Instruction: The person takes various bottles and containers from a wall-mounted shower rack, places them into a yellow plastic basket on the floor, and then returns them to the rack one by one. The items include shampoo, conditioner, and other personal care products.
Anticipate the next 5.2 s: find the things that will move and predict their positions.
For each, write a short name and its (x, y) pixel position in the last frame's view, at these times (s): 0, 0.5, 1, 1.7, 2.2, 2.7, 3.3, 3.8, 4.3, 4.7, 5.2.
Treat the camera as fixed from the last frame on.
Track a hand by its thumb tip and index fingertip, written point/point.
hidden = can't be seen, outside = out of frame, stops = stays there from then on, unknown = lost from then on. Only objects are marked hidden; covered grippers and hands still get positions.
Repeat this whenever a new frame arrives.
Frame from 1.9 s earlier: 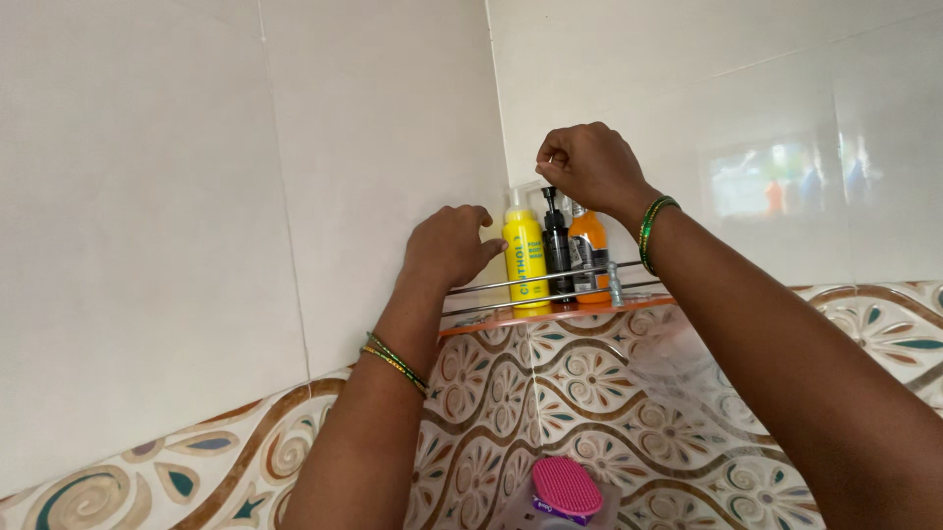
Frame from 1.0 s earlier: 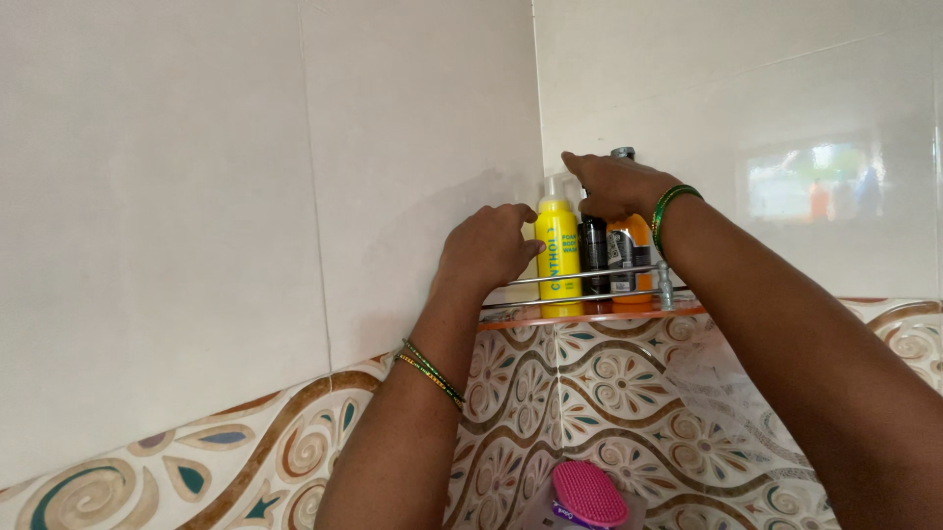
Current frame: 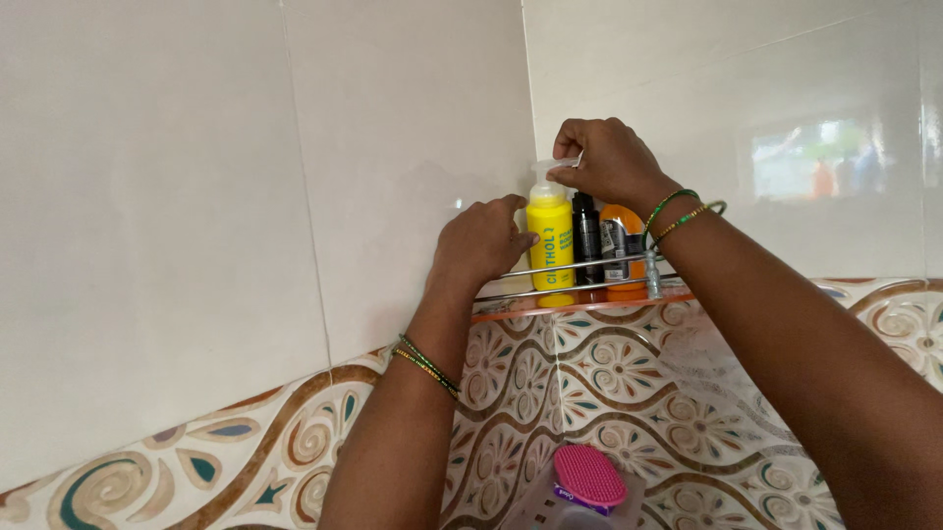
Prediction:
yellow Cinthol pump bottle: (550, 240) (556, 248) (555, 209) (648, 193) (710, 266) (763, 451) outside hidden hidden hidden hidden
left hand: (532, 240)/(522, 207) (529, 235)/(531, 221) (527, 229)/(520, 207) (570, 271)/(544, 194) (609, 344)/(561, 266) outside/(594, 508) unknown
right hand: (552, 179)/(563, 158) (544, 211)/(538, 182) (561, 175)/(563, 149) (726, 157)/(733, 124) (823, 211)/(901, 181) outside outside unknown

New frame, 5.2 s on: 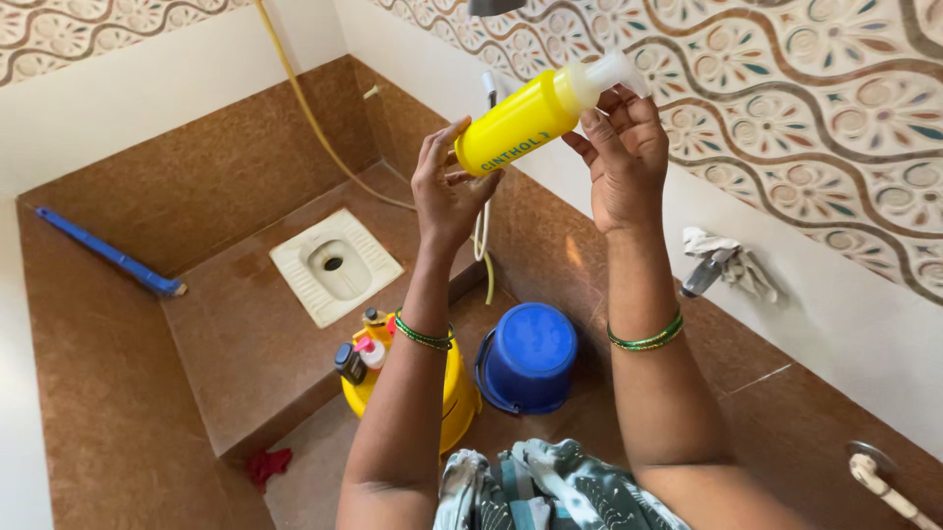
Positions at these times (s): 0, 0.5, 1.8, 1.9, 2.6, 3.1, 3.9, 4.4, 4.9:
yellow Cinthol pump bottle: (536, 116) (397, 209) (408, 315) (408, 325) (411, 350) (411, 351) (411, 351) (420, 349) (420, 349)
left hand: (499, 170)/(466, 118) (393, 247)/(364, 208) (380, 331)/(377, 324) (384, 340)/(382, 334) (394, 362)/(392, 355) (403, 364)/(402, 358) (412, 363)/(410, 357) (408, 356)/(407, 348) (409, 328)/(411, 316)
right hand: (588, 117)/(607, 77) (423, 190)/(429, 157) (413, 303)/(416, 289) (415, 316)/(417, 303) (415, 353)/(416, 339) (416, 355)/(415, 340) (414, 357)/(413, 338) (416, 347)/(417, 327) (420, 320)/(425, 305)

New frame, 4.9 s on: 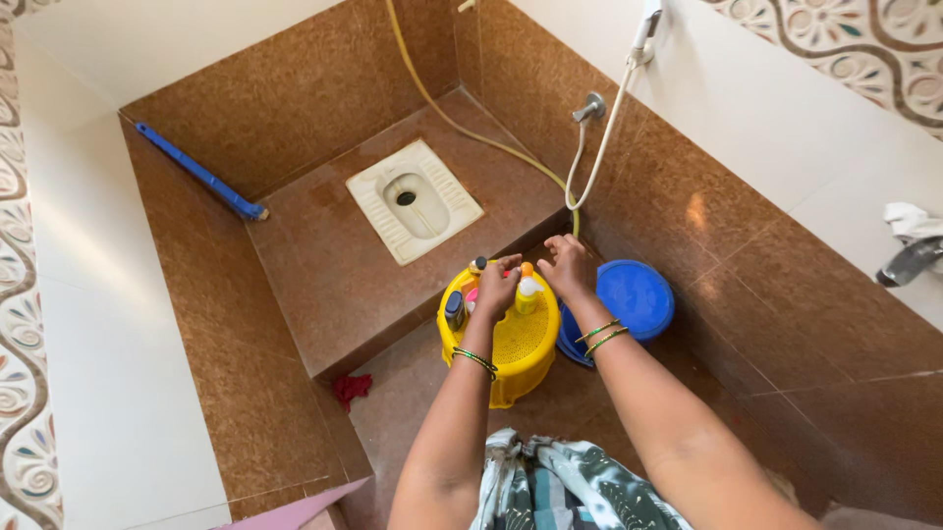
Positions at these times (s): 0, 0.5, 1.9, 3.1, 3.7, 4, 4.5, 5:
left hand: (518, 269)/(518, 257) (650, 182)/(655, 162) unknown
right hand: (539, 261)/(547, 244) (677, 184)/(697, 169) unknown

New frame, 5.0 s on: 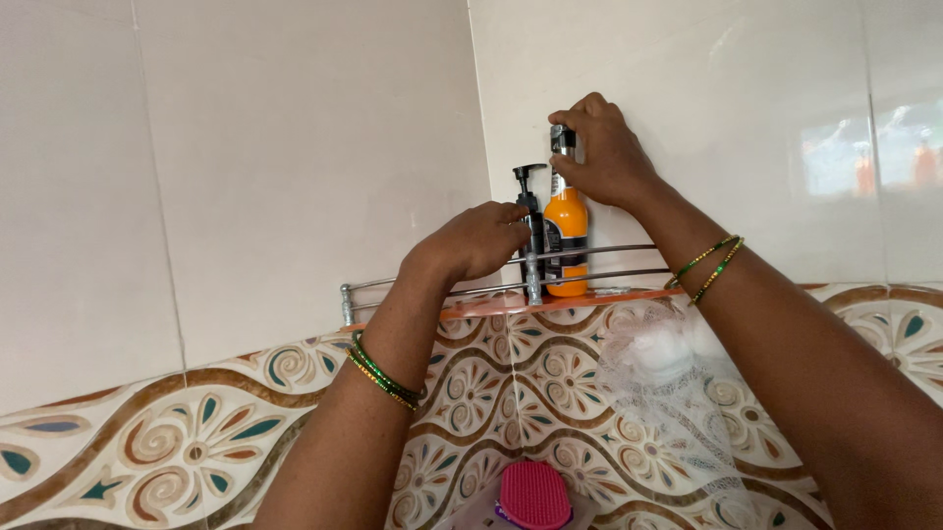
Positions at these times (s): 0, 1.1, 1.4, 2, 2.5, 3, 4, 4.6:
orange long-neck bottle with silver cap: (566, 213) (577, 212) (570, 168) (508, 185) (488, 352) outside hidden hidden
left hand: (521, 231)/(522, 212) (512, 228)/(511, 203) (518, 251)/(497, 179) (484, 280)/(432, 177) (442, 425)/(395, 323) outside unknown
right hand: (557, 164)/(555, 121) (558, 160)/(576, 153) (577, 109)/(596, 102) (567, 96)/(577, 103) (552, 222)/(565, 183) (566, 389)/(628, 294) unknown

